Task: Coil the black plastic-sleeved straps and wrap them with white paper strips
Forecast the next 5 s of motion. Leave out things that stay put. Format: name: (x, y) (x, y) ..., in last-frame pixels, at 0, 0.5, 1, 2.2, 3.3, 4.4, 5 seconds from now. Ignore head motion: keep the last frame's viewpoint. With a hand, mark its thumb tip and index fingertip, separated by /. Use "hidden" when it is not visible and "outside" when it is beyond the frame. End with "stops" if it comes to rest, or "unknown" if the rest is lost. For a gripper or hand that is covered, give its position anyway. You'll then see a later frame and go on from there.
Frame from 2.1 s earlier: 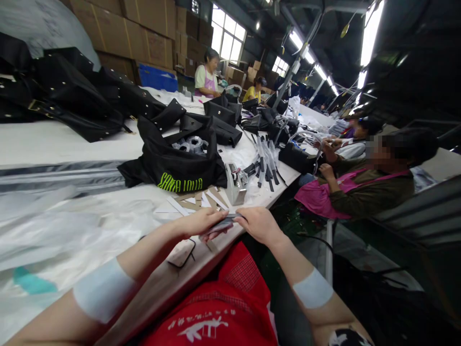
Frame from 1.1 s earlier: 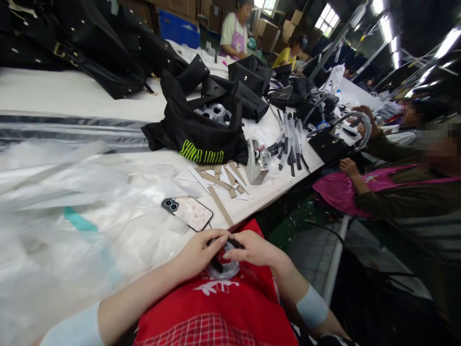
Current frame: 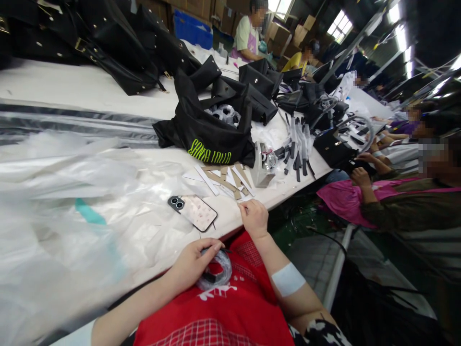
black plastic-sleeved strap: (215, 268) (215, 268) (215, 269) (211, 276) (225, 270) (223, 250) (236, 236)
white paper strip with brown back: (244, 200) (221, 206) (222, 205) hidden (234, 245) (230, 235) (240, 232)
left hand: (221, 246)/(223, 251) (221, 246)/(223, 251) (222, 246)/(224, 251) (222, 246)/(224, 257) (228, 250)/(226, 258) (231, 236)/(233, 232) (241, 221)/(238, 225)
right hand: (241, 205)/(242, 209) (232, 214)/(232, 213) (234, 211)/(233, 212) (219, 260)/(222, 254) (237, 246)/(233, 254) (235, 264)/(227, 233) (284, 174)/(280, 173)

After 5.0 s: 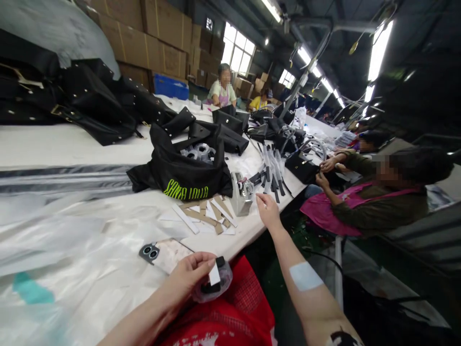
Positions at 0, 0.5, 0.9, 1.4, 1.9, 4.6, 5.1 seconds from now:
black plastic-sleeved strap: (214, 280) (218, 265) (214, 267) (199, 243) (198, 241) hidden hidden
white paper strip with brown back: (214, 274) (213, 271) (212, 268) (202, 246) (193, 239) hidden hidden
left hand: (217, 260)/(216, 264) (212, 270)/(214, 267) (208, 259)/(209, 254) (201, 238)/(198, 236) (199, 242)/(195, 238) (166, 225)/(163, 225) (190, 264)/(190, 268)

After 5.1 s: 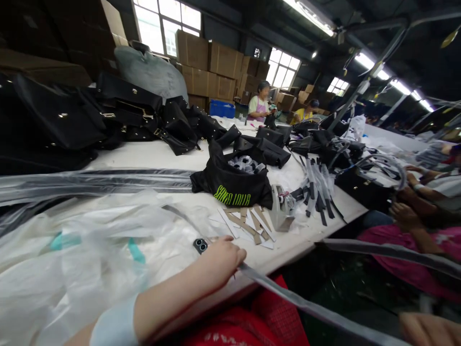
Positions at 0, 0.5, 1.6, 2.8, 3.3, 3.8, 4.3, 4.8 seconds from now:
black plastic-sleeved strap: (317, 309) (294, 286) (280, 299) (273, 249) (291, 274) (292, 277) (252, 206) (271, 240)
left hand: (236, 263)/(236, 267) (251, 273)/(248, 274) (254, 283)/(239, 294) (277, 234)/(285, 239) (292, 249)/(296, 281) (288, 271)/(276, 297) (246, 191)/(258, 196) (272, 228)/(268, 254)

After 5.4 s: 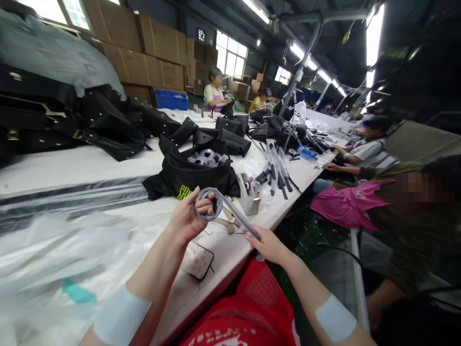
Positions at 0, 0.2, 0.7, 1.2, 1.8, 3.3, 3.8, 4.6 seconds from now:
black plastic-sleeved strap: (210, 204) (207, 199) (234, 238) (230, 229) (228, 225) (249, 235) (237, 292) (224, 318)
left hand: (200, 189)/(210, 192) (203, 189)/(211, 192) (242, 238)/(229, 251) (227, 219)/(232, 222) (225, 221)/(231, 217) (233, 247)/(243, 239) (238, 262)/(243, 265) (233, 282)/(237, 299)
right hand: (247, 240)/(242, 235) (229, 265)/(222, 276) (252, 240)/(252, 247) (236, 238)/(227, 239) (236, 234)/(230, 233) (255, 227)/(247, 227) (237, 283)/(238, 283) (219, 227)/(218, 227)

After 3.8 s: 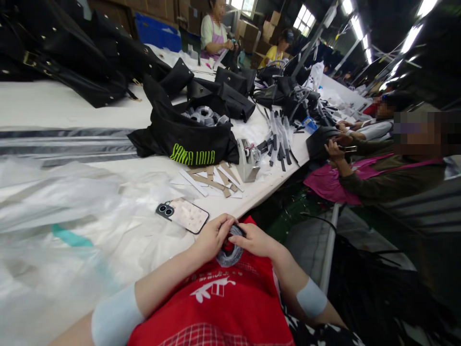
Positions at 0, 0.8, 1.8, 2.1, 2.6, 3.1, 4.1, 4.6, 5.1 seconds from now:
black plastic-sleeved strap: (229, 246) (216, 265) (211, 260) (210, 260) (208, 255) (211, 257) (215, 261) (224, 260) (223, 256)
white paper strip with brown back: hidden hidden hidden (250, 176) (231, 197) (222, 255) (232, 249) (233, 243) (233, 241)
long white paper strip: hidden hidden (222, 177) (226, 188) stops
left hand: (232, 222)/(236, 225) (226, 238)/(228, 251) (214, 239)/(224, 241) (212, 239)/(223, 240) (208, 234)/(220, 236) (212, 233)/(222, 236) (215, 241)/(225, 240) (230, 252)/(234, 254) (227, 247)/(230, 250)
right hand: (230, 239)/(230, 239) (214, 191)/(213, 191) (226, 197)/(223, 197) (236, 182)/(233, 179) (230, 200)/(230, 208) (223, 255)/(230, 258) (227, 250)/(233, 250) (232, 237)/(235, 241) (230, 236)/(229, 245)

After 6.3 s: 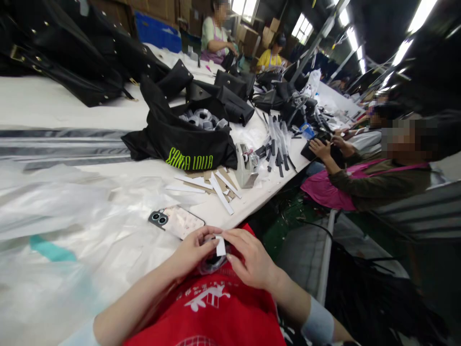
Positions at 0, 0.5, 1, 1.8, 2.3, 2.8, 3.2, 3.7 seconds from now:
black plastic-sleeved strap: (212, 256) (217, 241) (221, 228) (211, 207) (210, 206) (209, 226) (212, 154) hidden
white paper strip with brown back: (220, 246) (220, 239) (220, 231) (211, 204) (209, 201) (202, 214) (208, 139) hidden
right hand: (233, 251)/(225, 230) (252, 166)/(250, 171) (256, 184)/(256, 189) (218, 214)/(216, 222) (203, 221)/(209, 219) (222, 224)/(224, 206) (222, 151)/(217, 156) (210, 211)/(210, 210)

